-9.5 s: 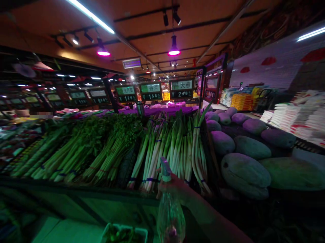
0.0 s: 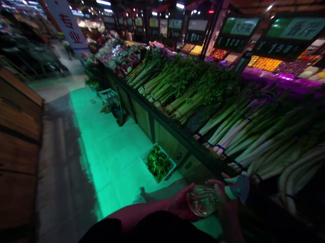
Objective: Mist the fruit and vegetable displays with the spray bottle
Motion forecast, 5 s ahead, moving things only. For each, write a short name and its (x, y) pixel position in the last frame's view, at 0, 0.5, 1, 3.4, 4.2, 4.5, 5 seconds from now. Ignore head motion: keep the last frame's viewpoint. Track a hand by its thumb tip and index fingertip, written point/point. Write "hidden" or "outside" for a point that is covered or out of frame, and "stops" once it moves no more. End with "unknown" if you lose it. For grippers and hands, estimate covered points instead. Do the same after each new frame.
clear plastic spray bottle: (213, 198) (154, 163) (148, 145) (161, 104) (184, 89) (170, 81) (174, 93)
left hand: (194, 182)/(208, 200) (145, 157)/(153, 158) (144, 145)/(148, 151) (155, 106)/(159, 112) (175, 92)/(179, 102) (164, 85)/(170, 93) (168, 93)/(170, 101)
right hand: (214, 183)/(222, 174) (151, 150)/(160, 144) (143, 131)/(151, 126) (161, 90)/(167, 92) (185, 72)/(192, 76) (169, 65)/(173, 67) (178, 74)/(186, 79)

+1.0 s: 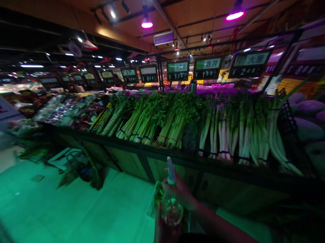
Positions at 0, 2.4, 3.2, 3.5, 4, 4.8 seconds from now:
clear plastic spray bottle: (172, 198) (158, 141) (176, 121) (159, 118) (169, 127) (139, 155)
left hand: (164, 201)/(173, 206) (153, 147)/(160, 150) (168, 125)/(176, 133) (153, 123)/(163, 128) (161, 129)/(167, 135) (134, 162)/(142, 164)
right hand: (162, 185)/(164, 172) (153, 128)/(158, 128) (171, 107)/(177, 108) (152, 106)/(157, 106) (166, 111)/(173, 112) (132, 142)/(139, 141)

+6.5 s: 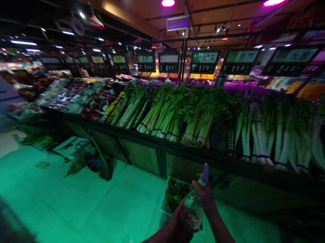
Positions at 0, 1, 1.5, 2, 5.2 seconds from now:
clear plastic spray bottle: (196, 201) (116, 157) (124, 146) (161, 137) hidden
right hand: (193, 179)/(197, 175) (111, 147)/(116, 142) (120, 138)/(124, 134) (160, 122)/(166, 124) unknown

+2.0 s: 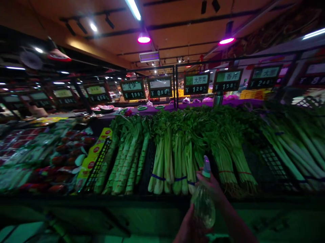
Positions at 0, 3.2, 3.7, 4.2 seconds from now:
clear plastic spray bottle: (204, 198) hidden hidden (142, 171)

